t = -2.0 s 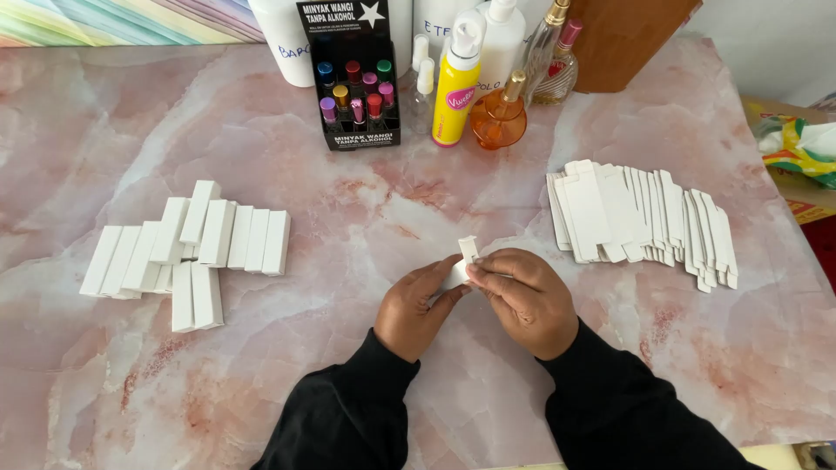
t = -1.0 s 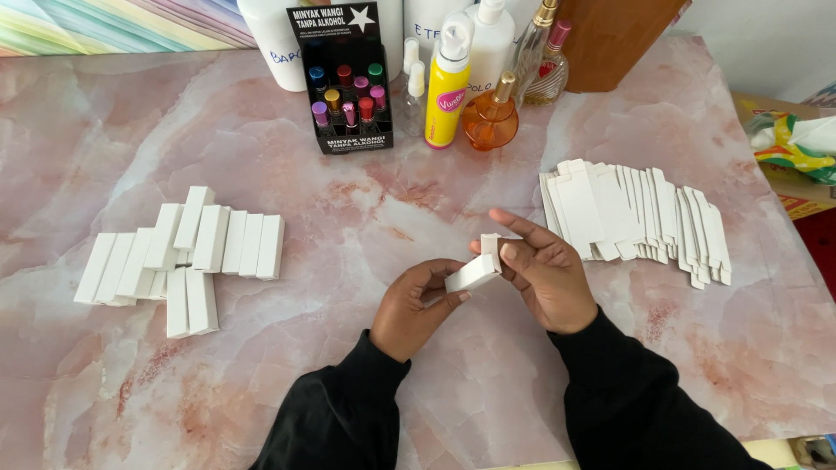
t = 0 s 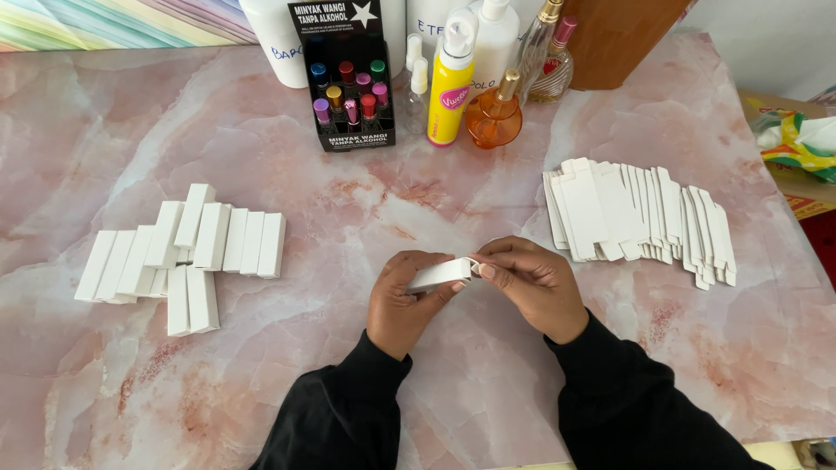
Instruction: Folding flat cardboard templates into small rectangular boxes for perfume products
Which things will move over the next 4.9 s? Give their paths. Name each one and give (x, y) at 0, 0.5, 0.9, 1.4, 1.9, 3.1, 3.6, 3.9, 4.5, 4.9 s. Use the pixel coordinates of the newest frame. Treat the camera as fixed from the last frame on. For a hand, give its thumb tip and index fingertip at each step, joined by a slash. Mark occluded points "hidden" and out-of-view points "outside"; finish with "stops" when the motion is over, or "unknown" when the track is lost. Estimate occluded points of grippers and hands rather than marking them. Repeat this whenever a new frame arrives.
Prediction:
small white cardboard box: (441, 274) (443, 275) (441, 277) (452, 290) (448, 293) (445, 290) (447, 277) (450, 276) (458, 285) (456, 277)
left hand: (461, 282)/(451, 261) (466, 283)/(451, 264) (464, 284)/(451, 264) (463, 283)/(468, 283) (482, 304)/(477, 270) (461, 295)/(456, 265) (467, 282)/(457, 248) (464, 287)/(452, 254) (477, 291)/(472, 260) (472, 281)/(466, 247)
right hand: (482, 267)/(474, 258) (478, 274)/(478, 263) (473, 276)/(473, 270) (483, 292)/(479, 275) (482, 300)/(480, 276) (472, 293)/(473, 278) (469, 276)/(471, 263) (468, 280)/(470, 268) (479, 282)/(482, 273) (473, 263)/(475, 261)

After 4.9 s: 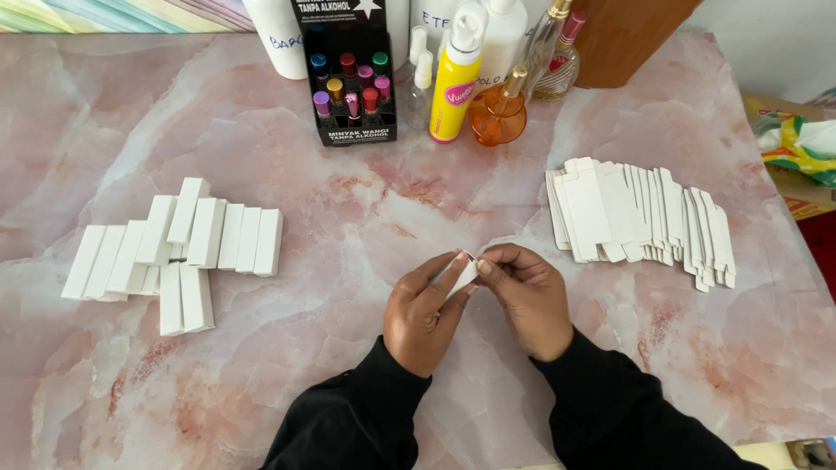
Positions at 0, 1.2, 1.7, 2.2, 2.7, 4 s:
small white cardboard box: (458, 277) (451, 287) (457, 300) (450, 297) (452, 297) (461, 326)
left hand: (475, 281)/(469, 247) (474, 289)/(467, 262) (478, 308)/(476, 280) (475, 306)/(471, 277) (475, 306)/(469, 279) (473, 336)/(480, 310)
right hand: (476, 263)/(478, 261) (482, 283)/(477, 263) (487, 299)/(484, 287) (483, 278)/(485, 277) (481, 282)/(488, 278) (490, 315)/(484, 319)

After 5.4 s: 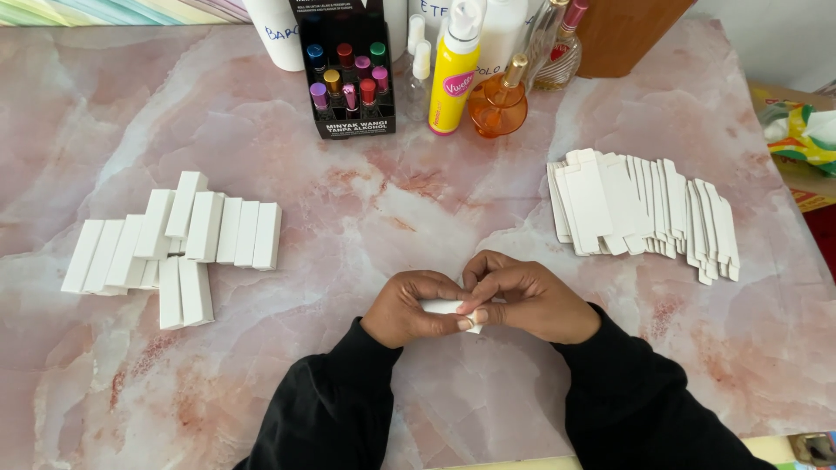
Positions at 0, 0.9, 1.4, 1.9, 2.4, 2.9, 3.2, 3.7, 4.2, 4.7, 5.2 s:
small white cardboard box: (451, 311) (465, 258) (468, 254) (490, 252) (493, 251) (489, 264) (485, 260) (486, 261) (478, 255) (410, 235) (217, 216)
left hand: (473, 327)/(475, 301) (480, 291)/(445, 225) (430, 267)/(429, 246) (477, 294)/(485, 274) (475, 297)/(489, 269) (475, 295)/(486, 262) (481, 294)/(482, 242) (483, 295)/(489, 243) (468, 291)/(488, 286) (392, 277)/(421, 263) (221, 267)/(236, 243)
right hand: (471, 316)/(462, 312) (492, 253)/(493, 222) (508, 241)/(497, 223) (512, 236)/(507, 213) (500, 240)/(502, 220) (498, 244)/(495, 223) (483, 254)/(486, 216) (491, 242)/(486, 222) (487, 237)/(483, 221) (416, 230)/(412, 204) (222, 214)/(215, 166)

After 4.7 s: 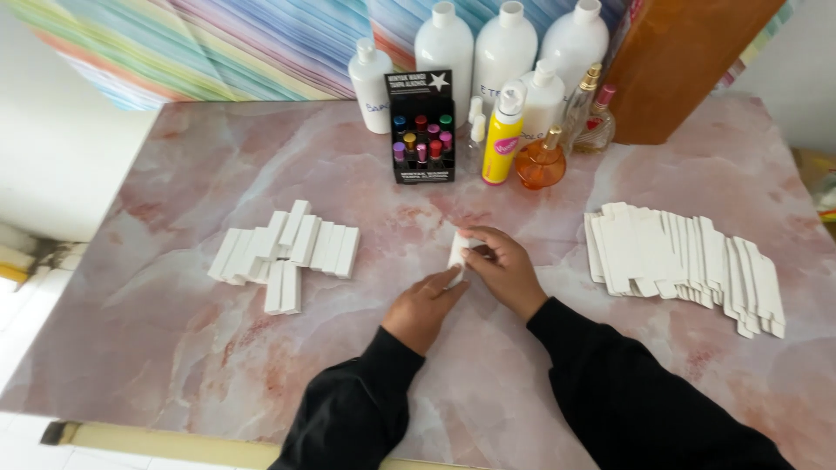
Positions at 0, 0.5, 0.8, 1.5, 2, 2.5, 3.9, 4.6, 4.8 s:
small white cardboard box: (458, 256) (318, 230) (311, 232) (320, 241) stops
flat white cardboard box template: hidden hidden hidden hidden hidden hidden (745, 293) (728, 252) (623, 230)
left hand: (441, 289)/(466, 280) (313, 269)/(327, 251) (314, 264)/(325, 249) (422, 257)/(426, 243) (481, 282)/(489, 269) (667, 262)/(667, 232) (707, 315)/(723, 288) (719, 310)/(699, 250) (609, 250)/(607, 218)
right hand: (463, 251)/(462, 231) (322, 228)/(322, 194) (316, 224)/(315, 192) (426, 230)/(418, 211) (516, 301)/(511, 285) (685, 256)/(685, 237) (748, 291)/(758, 288) (727, 267)/(736, 264) (632, 241)/(642, 235)

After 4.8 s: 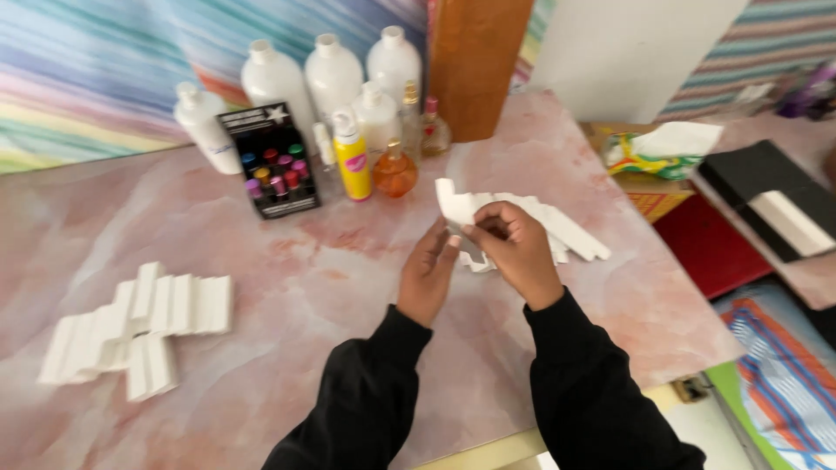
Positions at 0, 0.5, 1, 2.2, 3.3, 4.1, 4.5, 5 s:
flat white cardboard box template: (460, 219) (364, 291) (368, 295) (379, 295) (373, 281) (391, 289) (387, 291) (385, 302)
left hand: (453, 239)/(447, 211) (372, 309)/(367, 281) (380, 309)/(379, 291) (376, 303)/(371, 289) (354, 289)/(350, 283) (372, 300)/(364, 288) (369, 300)/(361, 287) (372, 312)/(373, 283)
right hand: (468, 227)/(475, 220) (370, 334)/(364, 270) (376, 315)/(371, 282) (389, 283)/(383, 283) (405, 271)/(404, 267) (397, 291)/(398, 277) (398, 293)/(396, 273) (406, 299)/(401, 299)

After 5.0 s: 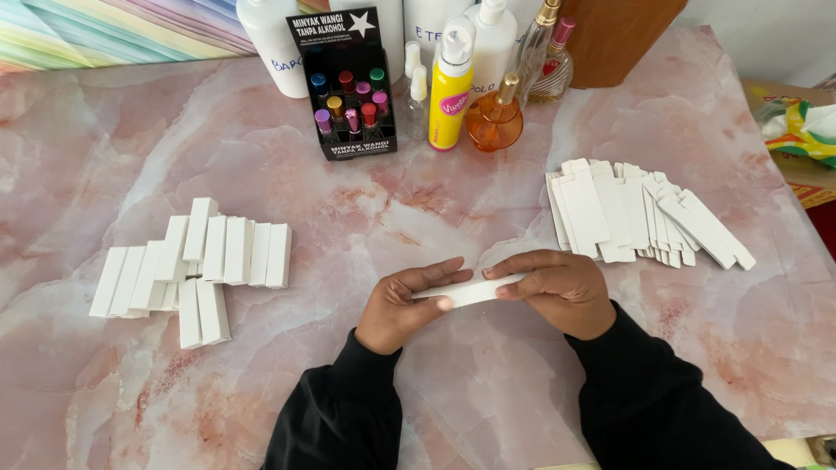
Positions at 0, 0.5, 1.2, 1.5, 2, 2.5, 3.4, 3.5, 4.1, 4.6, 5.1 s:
flat white cardboard box template: (473, 290) (477, 294) (478, 293) (471, 274) (466, 273) (473, 278) (473, 291) (473, 294) (471, 270) (470, 264) (472, 272)
left hand: (457, 301)/(458, 263) (469, 309)/(465, 269) (468, 301)/(475, 284) (472, 310)/(436, 231) (454, 276)/(439, 238) (461, 293)/(448, 241) (478, 300)/(478, 276) (477, 299)/(475, 273) (450, 276)/(429, 232) (444, 268)/(438, 250) (433, 272)/(425, 237)
right hand: (500, 291)/(496, 291) (486, 325)/(478, 279) (482, 293)/(486, 287) (488, 282)/(487, 268) (483, 280)/(480, 262) (492, 279)/(486, 266) (485, 295)/(481, 285) (485, 295)/(482, 287) (483, 278)/(481, 266) (492, 268)/(492, 249) (514, 247)/(503, 249)

